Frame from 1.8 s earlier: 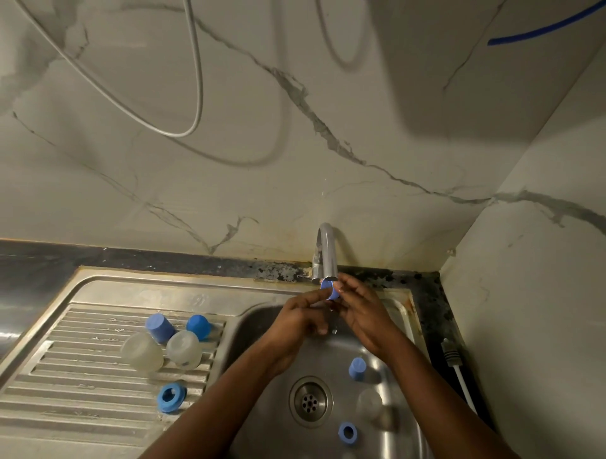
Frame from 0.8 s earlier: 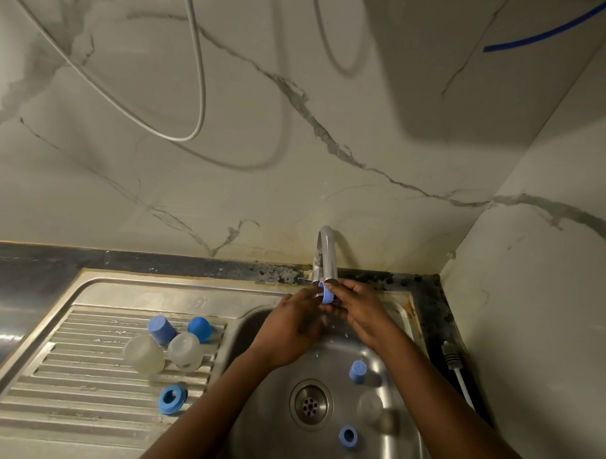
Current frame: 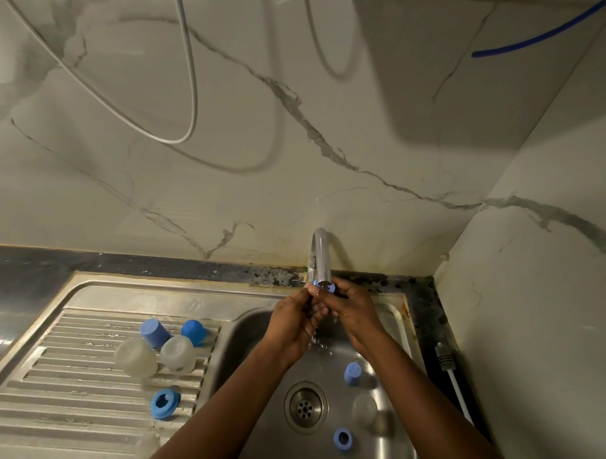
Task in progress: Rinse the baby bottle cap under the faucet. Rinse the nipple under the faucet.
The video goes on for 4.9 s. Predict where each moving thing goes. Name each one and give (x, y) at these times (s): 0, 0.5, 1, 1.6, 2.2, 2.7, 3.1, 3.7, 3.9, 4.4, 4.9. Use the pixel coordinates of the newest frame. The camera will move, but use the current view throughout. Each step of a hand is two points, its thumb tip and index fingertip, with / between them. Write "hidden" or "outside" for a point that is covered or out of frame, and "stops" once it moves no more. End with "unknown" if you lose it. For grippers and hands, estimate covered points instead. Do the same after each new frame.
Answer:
periwinkle blue bottle screw ring: (324, 287) (315, 301) (311, 310) (244, 365) (122, 407) (138, 398) (121, 405) (127, 404) stops
clear silicone nipple: hidden hidden hidden outside outside outside outside outside (296, 450) (294, 397) (316, 301)
left hand: (309, 289)/(323, 289) (302, 299)/(318, 301) (299, 314)/(306, 307) (252, 380)/(244, 358) (121, 423)/(112, 399) (135, 411)/(129, 383) (129, 406)/(122, 396) (226, 421)/(223, 422) (232, 424)/(230, 424) (261, 397)/(263, 397) (311, 307)/(318, 308)
right hand: (311, 285)/(313, 279) (324, 295)/(314, 288) (319, 302)/(310, 301) (273, 357)/(265, 358) (233, 394)/(226, 393) (231, 406)/(224, 402) (240, 404)/(235, 403) (284, 455)/(284, 445) outside (306, 399)/(302, 401) (321, 300)/(322, 302)

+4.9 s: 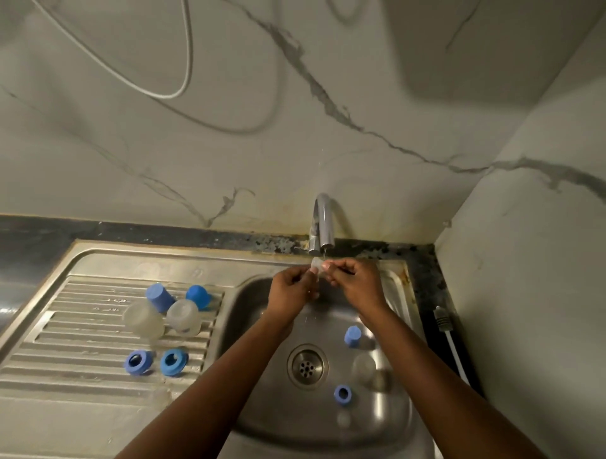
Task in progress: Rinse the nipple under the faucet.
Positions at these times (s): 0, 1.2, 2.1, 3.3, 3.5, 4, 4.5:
left hand: (313, 271)/(321, 272) (327, 260)/(333, 266) (325, 262)/(326, 263) (314, 260)/(326, 276) (308, 269)/(314, 274) (325, 259)/(333, 265) (315, 276)/(315, 285)
right hand: (324, 264)/(325, 266) (329, 255)/(316, 259) (325, 262)/(318, 268) (323, 253)/(321, 271) (323, 261)/(318, 270) (332, 257)/(327, 255) (321, 267)/(325, 279)

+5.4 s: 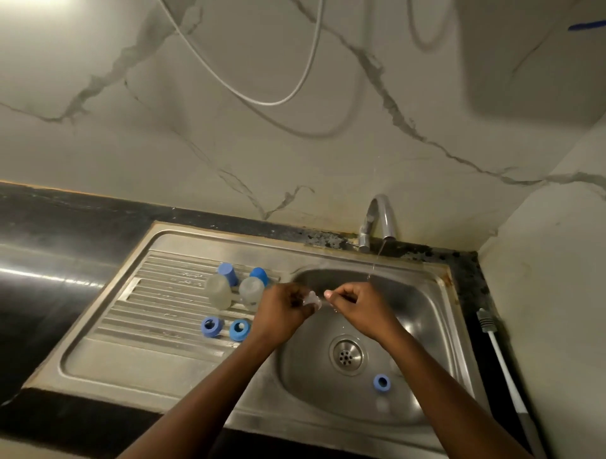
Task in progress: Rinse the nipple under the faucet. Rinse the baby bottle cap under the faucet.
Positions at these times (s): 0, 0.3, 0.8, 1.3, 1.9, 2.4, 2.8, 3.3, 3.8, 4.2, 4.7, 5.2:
clear silicone nipple: (312, 301) (259, 320) (196, 351) (194, 355) (201, 356) stops
periwinkle blue bottle cap: (392, 331) (392, 331) (392, 331) (392, 331) (392, 331) (390, 331) (389, 330) (366, 289) (370, 261) (368, 258) (379, 257) (376, 256)
left hand: (317, 305)/(314, 295) (262, 327)/(259, 320) (200, 356)/(195, 344) (202, 360)/(196, 340) (283, 318)/(281, 310) (345, 316)/(342, 312) (349, 315)/(346, 310) (353, 295)/(351, 284) (384, 262)/(380, 248) (379, 262)/(378, 246) (375, 245)/(382, 246) (373, 244)/(375, 244)
right hand: (326, 293)/(328, 302) (304, 321)/(308, 332) (284, 344)/(286, 353) (278, 346)/(278, 355) (315, 325)/(314, 328) (378, 321)/(378, 319) (391, 326)/(390, 314) (368, 287)/(371, 276) (381, 252)/(383, 245) (377, 243)/(373, 252) (386, 246)/(378, 243) (387, 247)/(388, 234)

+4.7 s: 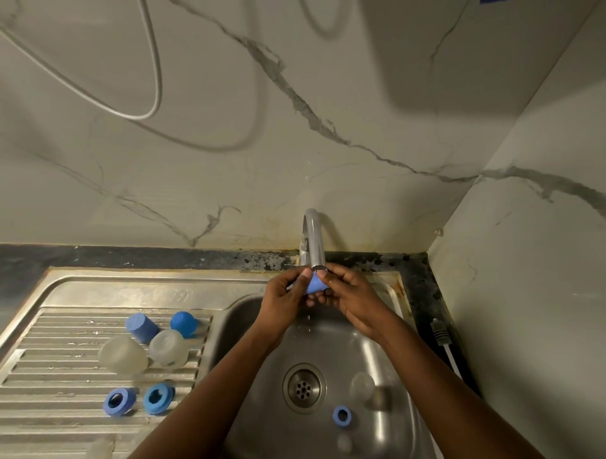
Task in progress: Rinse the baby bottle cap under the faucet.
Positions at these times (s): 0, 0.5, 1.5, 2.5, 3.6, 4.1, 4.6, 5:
left hand: (306, 273)/(315, 272) (305, 271)/(308, 269) (322, 290)/(312, 273) (314, 310)/(329, 297) (318, 316)/(331, 286) (318, 281)/(323, 279) (283, 304)/(313, 267) (310, 303)/(317, 277)
right hand: (319, 273)/(312, 268) (321, 273)/(321, 257) (323, 286)/(318, 273) (308, 287)/(307, 272) (312, 298)/(308, 274) (314, 294)/(312, 273) (308, 295)/(312, 271) (304, 297)/(309, 272)

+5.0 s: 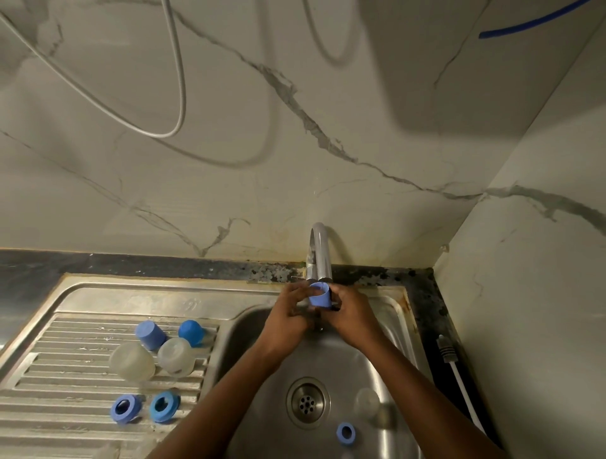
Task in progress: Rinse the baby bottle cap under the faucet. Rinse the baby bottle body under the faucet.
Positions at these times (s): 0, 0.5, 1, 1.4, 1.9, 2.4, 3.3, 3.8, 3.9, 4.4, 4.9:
periwinkle blue bottle cap: (320, 294) (317, 310) (314, 305) (285, 325) (190, 338) (84, 329) (105, 333) (110, 335) stops
left hand: (316, 315)/(323, 289) (285, 321)/(296, 307) (287, 335)/(292, 308) (267, 348)/(270, 322) (180, 347)/(175, 334) (80, 340)/(70, 326) (104, 342)/(90, 322) (134, 324)/(129, 308) (168, 330)/(164, 316) (296, 361)/(292, 347) (303, 365)/(302, 356)
right hand: (311, 308)/(316, 285) (321, 299)/(311, 310) (306, 318)/(313, 295) (274, 346)/(281, 317) (200, 372)/(208, 337) (190, 386)/(188, 374) (198, 373)/(191, 362) (223, 363)/(220, 355) (237, 364)/(234, 355) (326, 368)/(324, 360) (370, 416)/(355, 382)

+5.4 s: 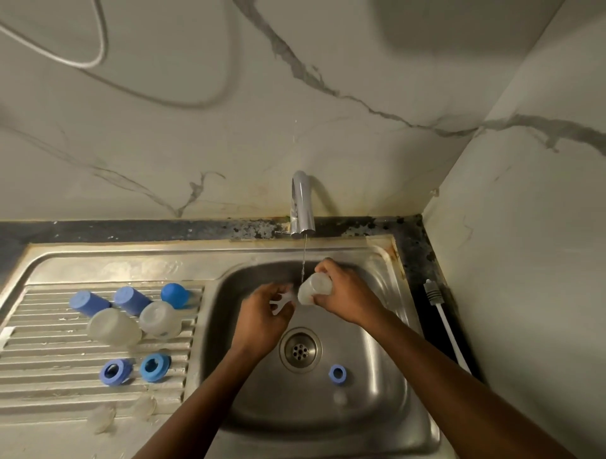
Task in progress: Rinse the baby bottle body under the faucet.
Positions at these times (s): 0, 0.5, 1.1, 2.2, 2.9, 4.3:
translucent baby bottle body: (315, 288) (299, 254) (293, 263) (314, 249) (324, 251) (317, 258)
left hand: (293, 302)/(291, 284) (309, 259)/(296, 233) (297, 272)/(290, 251) (297, 234)/(307, 239) (302, 239)/(304, 237) (296, 238)/(303, 248)
right hand: (312, 299)/(318, 271) (303, 233)/(308, 226) (291, 253)/(300, 240) (317, 245)/(318, 227) (332, 244)/(333, 234) (313, 274)/(324, 245)

